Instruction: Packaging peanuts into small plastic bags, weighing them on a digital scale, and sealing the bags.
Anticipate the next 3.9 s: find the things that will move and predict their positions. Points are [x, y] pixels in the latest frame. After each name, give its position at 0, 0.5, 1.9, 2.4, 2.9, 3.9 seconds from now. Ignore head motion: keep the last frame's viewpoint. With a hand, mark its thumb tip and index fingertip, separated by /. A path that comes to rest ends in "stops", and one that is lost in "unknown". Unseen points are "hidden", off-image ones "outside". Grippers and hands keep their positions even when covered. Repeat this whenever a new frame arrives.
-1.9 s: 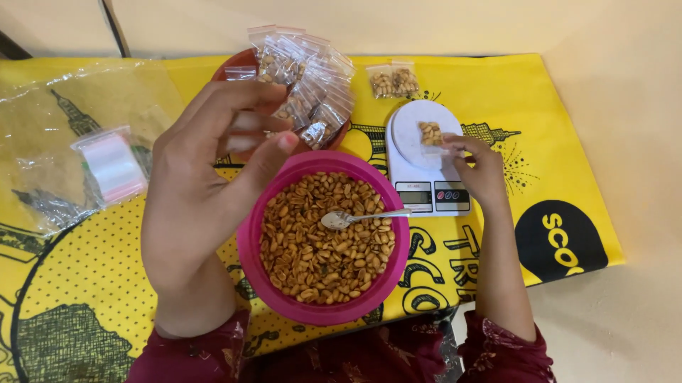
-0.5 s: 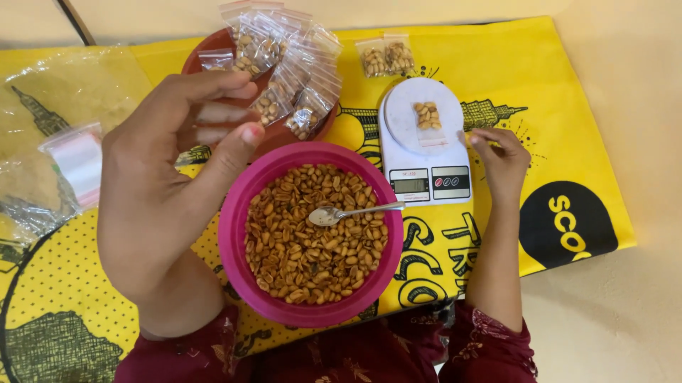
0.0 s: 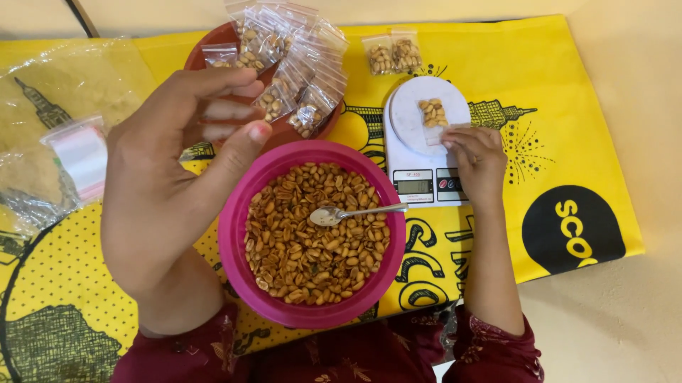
small zip bag of peanuts: [434, 117] [434, 121] [336, 155] [335, 154] [350, 168] [327, 152]
left hand: [262, 131]/[247, 78] [263, 154]/[252, 105] [324, 159]/[324, 131] [326, 163]/[325, 126] [340, 185]/[341, 154] [321, 160]/[324, 153]
right hand: [446, 142]/[444, 135] [431, 158]/[433, 144] [340, 157]/[361, 138] [367, 142]/[359, 145] [390, 159]/[389, 154] [387, 179]/[380, 165]

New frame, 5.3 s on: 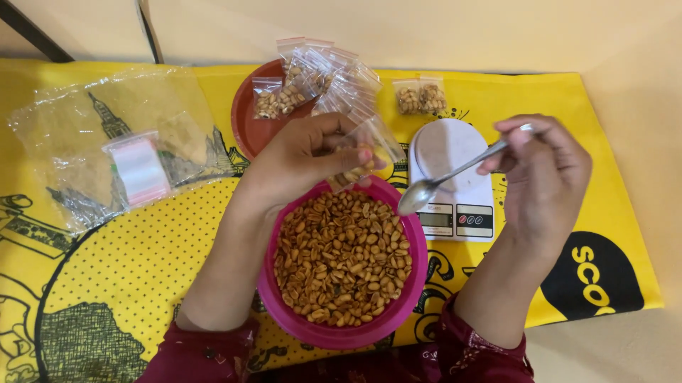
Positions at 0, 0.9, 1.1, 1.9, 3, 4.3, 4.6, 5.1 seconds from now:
small zip bag of peanuts: [362, 160] [368, 167] [367, 167] [371, 168] [362, 158] [411, 196] [474, 180] [462, 147]
metal spoon: [458, 170] [461, 164] [453, 165] [462, 150] [391, 204] [386, 216] stops
left hand: [368, 157]/[371, 152] [378, 171]/[375, 162] [377, 171]/[373, 164] [371, 170]/[378, 159] [367, 150]/[385, 147] [390, 210]/[412, 162] [356, 188]/[372, 135] [357, 181]/[369, 134]
right hand: [517, 135]/[508, 127] [566, 179]/[547, 168] [553, 182]/[536, 172] [544, 122]/[531, 126] [413, 177]/[407, 170] [436, 194]/[438, 173] [490, 169]/[492, 164] [491, 167]/[484, 160]

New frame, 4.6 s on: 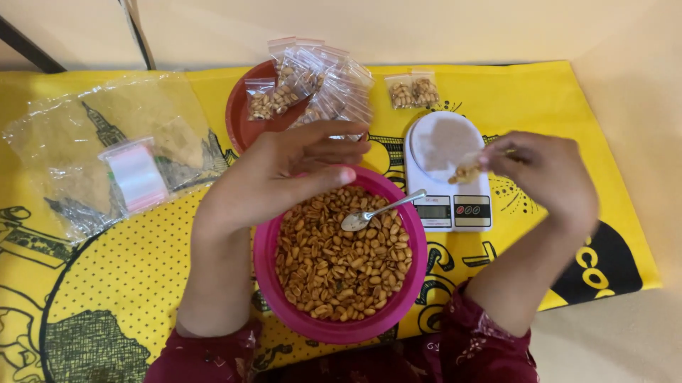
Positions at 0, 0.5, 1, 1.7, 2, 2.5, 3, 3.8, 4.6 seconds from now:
small zip bag of peanuts: [467, 170] [454, 139] [455, 140] [455, 140] [455, 140] [455, 140] [454, 138] [453, 138] [457, 126]
left hand: [349, 181]/[362, 129] [350, 175]/[360, 129] [348, 172]/[362, 127] [347, 173]/[359, 126] [345, 173]/[359, 126] [343, 172]/[358, 125] [339, 170]/[352, 121] [338, 162]/[350, 118] [356, 168]/[360, 124]
right hand: [482, 159]/[483, 154] [484, 158]/[477, 151] [506, 158]/[504, 157] [506, 168]/[499, 161] [499, 169]/[494, 161] [483, 155]/[485, 153] [470, 145]/[483, 146] [464, 142]/[481, 148] [475, 117]/[480, 100]

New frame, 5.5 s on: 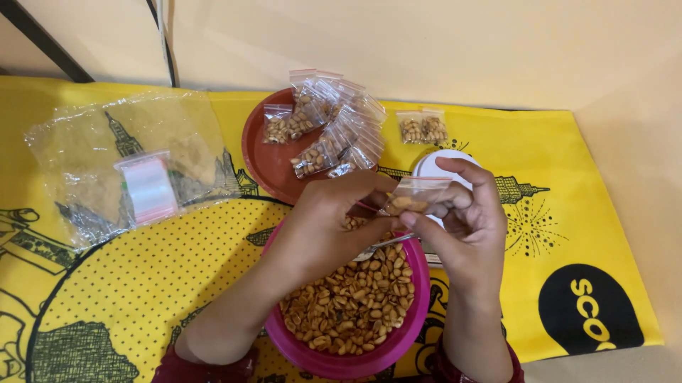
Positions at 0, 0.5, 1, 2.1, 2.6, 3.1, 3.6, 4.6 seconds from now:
small zip bag of peanuts: [412, 198] [407, 206] [405, 212] [410, 221] [408, 233] stops
left hand: [402, 219]/[401, 196] [401, 215]/[391, 213] [400, 211]/[397, 208] [403, 208]/[410, 196] [407, 225]/[415, 209] [409, 225]/[415, 216] [408, 224]/[415, 213] [406, 221]/[410, 209]
right hand: [402, 219]/[439, 168] [411, 212]/[437, 172] [405, 218]/[430, 171] [424, 209]/[424, 199] [416, 224]/[422, 214] [420, 227]/[427, 219] [420, 224]/[423, 215] [432, 217]/[433, 214]

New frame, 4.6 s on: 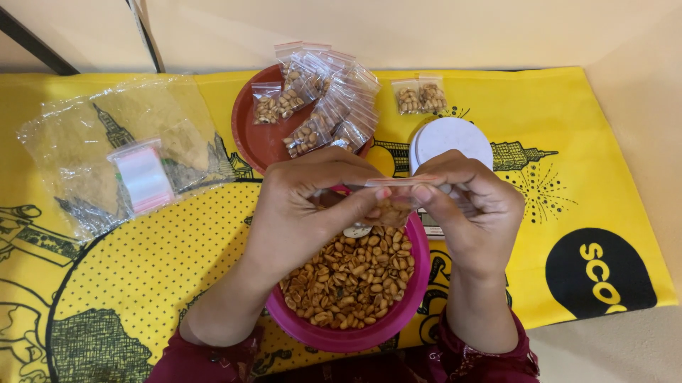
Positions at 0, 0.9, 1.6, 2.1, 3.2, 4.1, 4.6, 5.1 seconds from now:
small zip bag of peanuts: [396, 204] [407, 211] [416, 213] [418, 209] [394, 209] hidden hidden hidden
left hand: [387, 191]/[391, 178] [395, 200]/[399, 189] [395, 202]/[399, 195] [388, 195]/[394, 187] [382, 197]/[380, 193] [364, 173]/[363, 167] [391, 193]/[383, 164] [396, 205]/[388, 156]
right hand: [419, 186]/[420, 183] [415, 195]/[417, 189] [403, 201]/[409, 189] [421, 188]/[407, 182] [403, 199]/[401, 194] [413, 186]/[420, 161] [404, 188]/[424, 143] [403, 190]/[417, 149]

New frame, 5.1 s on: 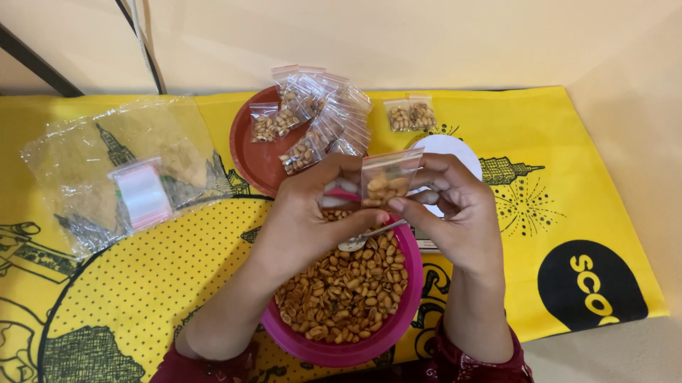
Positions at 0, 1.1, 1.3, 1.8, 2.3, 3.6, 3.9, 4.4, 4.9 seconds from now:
small zip bag of peanuts: [388, 179] [515, 106] [438, 108] [410, 110] [411, 116] stops
small zip bag of peanuts: hidden hidden hidden hidden hidden hidden [316, 144] [447, 138] [453, 173]
left hand: [386, 219]/[377, 173] [265, 161]/[237, 111] [261, 158]/[237, 111] [269, 148]/[251, 109] [277, 145]/[265, 112] [251, 156]/[243, 193] [222, 162]/[217, 201] [183, 154]/[206, 173] [226, 158]/[239, 181]
right hand: [393, 205]/[405, 166] [501, 132]/[520, 107] [441, 118]/[450, 106] [414, 122]/[416, 109] [413, 120]/[405, 111] [325, 154]/[332, 158] [323, 147]/[322, 143] [466, 141]/[463, 137] [531, 173]/[519, 186]

